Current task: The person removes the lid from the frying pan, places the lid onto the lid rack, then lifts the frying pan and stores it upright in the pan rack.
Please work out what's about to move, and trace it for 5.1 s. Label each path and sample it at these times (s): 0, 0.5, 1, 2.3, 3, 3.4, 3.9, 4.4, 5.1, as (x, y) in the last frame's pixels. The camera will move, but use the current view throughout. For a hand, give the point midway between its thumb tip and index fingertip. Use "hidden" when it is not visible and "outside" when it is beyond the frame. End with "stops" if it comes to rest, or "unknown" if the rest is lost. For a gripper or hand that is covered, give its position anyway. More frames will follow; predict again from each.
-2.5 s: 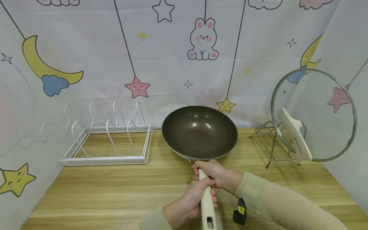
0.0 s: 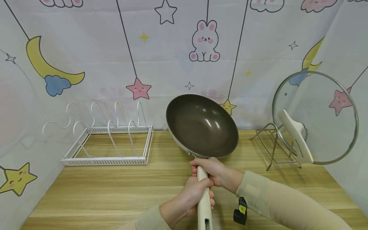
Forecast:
white frying pan with dark interior: (202, 128) (202, 128) (202, 126) (202, 121) (202, 119) (201, 118) stops
left hand: (210, 182) (209, 181) (209, 179) (208, 176) (207, 176) stops
right hand: (188, 165) (188, 164) (187, 163) (187, 159) stops

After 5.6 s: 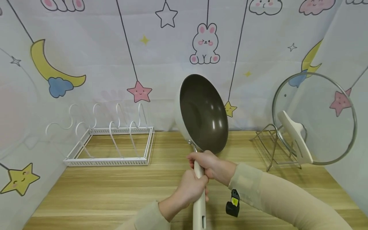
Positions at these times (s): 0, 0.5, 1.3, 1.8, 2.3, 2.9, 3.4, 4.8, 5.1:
white frying pan with dark interior: (202, 116) (202, 115) (201, 113) (201, 111) (201, 108) (200, 106) (198, 103) (198, 99) (197, 98)
right hand: (185, 158) (186, 160) (187, 161) (186, 160) (187, 159) (187, 156) (186, 155) (185, 150) (185, 150)

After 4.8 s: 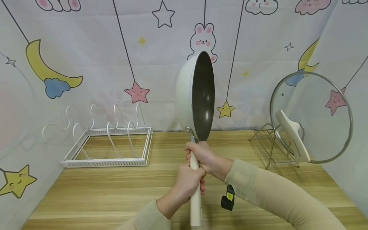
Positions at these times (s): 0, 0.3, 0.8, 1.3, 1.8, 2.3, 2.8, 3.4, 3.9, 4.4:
white frying pan with dark interior: (195, 98) (195, 98) (192, 95) (190, 92) (189, 91) (186, 89) (184, 87) (181, 86) (179, 86) (178, 85)
left hand: (202, 174) (201, 173) (199, 172) (197, 171) (196, 170) (194, 169) (192, 167) (190, 167) stops
right hand: (184, 150) (183, 150) (182, 149) (180, 148) (179, 148) (177, 146) (175, 145) (173, 144) (171, 144) (170, 144)

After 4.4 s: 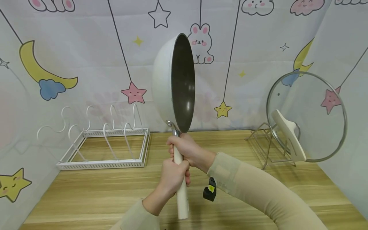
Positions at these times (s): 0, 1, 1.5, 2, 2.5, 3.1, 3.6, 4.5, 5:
white frying pan with dark interior: (174, 86) (173, 85) (177, 87) (177, 89) (177, 89) (175, 87) (171, 84) (167, 83) (165, 83)
left hand: (185, 167) (181, 166) (180, 166) (181, 167) (182, 167) (179, 166) (177, 165) (175, 164) (173, 165)
right hand: (167, 145) (164, 143) (164, 143) (164, 142) (164, 140) (163, 142) (160, 142) (157, 141) (155, 142)

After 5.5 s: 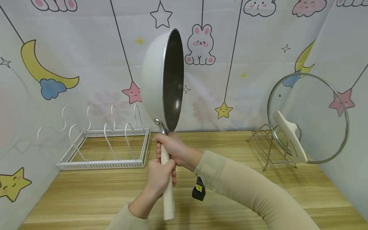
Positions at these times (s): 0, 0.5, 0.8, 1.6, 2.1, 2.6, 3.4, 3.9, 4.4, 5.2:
white frying pan with dark interior: (163, 82) (160, 82) (159, 82) (155, 80) (152, 79) (151, 78) (149, 77) (145, 76) (142, 75) (139, 76)
left hand: (172, 165) (170, 166) (169, 165) (166, 164) (164, 162) (162, 162) (160, 162) (158, 161) (155, 161) (154, 162)
right hand: (153, 143) (152, 143) (151, 143) (148, 141) (145, 141) (144, 141) (142, 141) (139, 140) (137, 141) (135, 141)

